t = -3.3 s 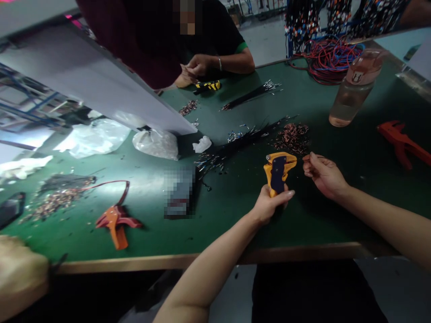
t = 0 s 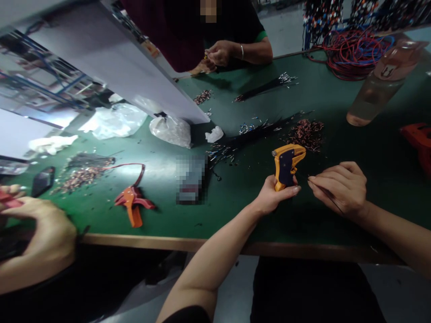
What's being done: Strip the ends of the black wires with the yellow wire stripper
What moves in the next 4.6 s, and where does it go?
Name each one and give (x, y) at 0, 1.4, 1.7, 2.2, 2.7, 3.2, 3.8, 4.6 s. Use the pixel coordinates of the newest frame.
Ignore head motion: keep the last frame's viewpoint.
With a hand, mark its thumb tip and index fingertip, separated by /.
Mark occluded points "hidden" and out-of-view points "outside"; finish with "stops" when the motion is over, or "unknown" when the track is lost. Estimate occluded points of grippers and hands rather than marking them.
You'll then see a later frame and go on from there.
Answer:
yellow and navy wire stripper: (286, 166) (258, 153) (247, 152) (187, 153) (218, 145) (222, 145) (227, 142) (194, 144)
thin black wire: (334, 203) (342, 195) (344, 190) (346, 188) (344, 172) (323, 207) stops
left hand: (306, 190)/(295, 186) (281, 170)/(275, 170) (264, 173)/(272, 156) (193, 181)/(218, 166) (233, 155)/(240, 151) (236, 158)/(246, 150) (243, 158)/(250, 148) (222, 154)/(218, 148)
right hand: (309, 182)/(308, 183) (315, 176)/(311, 180) (315, 168)/(314, 172) (319, 162)/(316, 166) (325, 152)/(322, 155) (302, 187)/(300, 187) (321, 156)/(320, 158) (292, 160)/(294, 163)

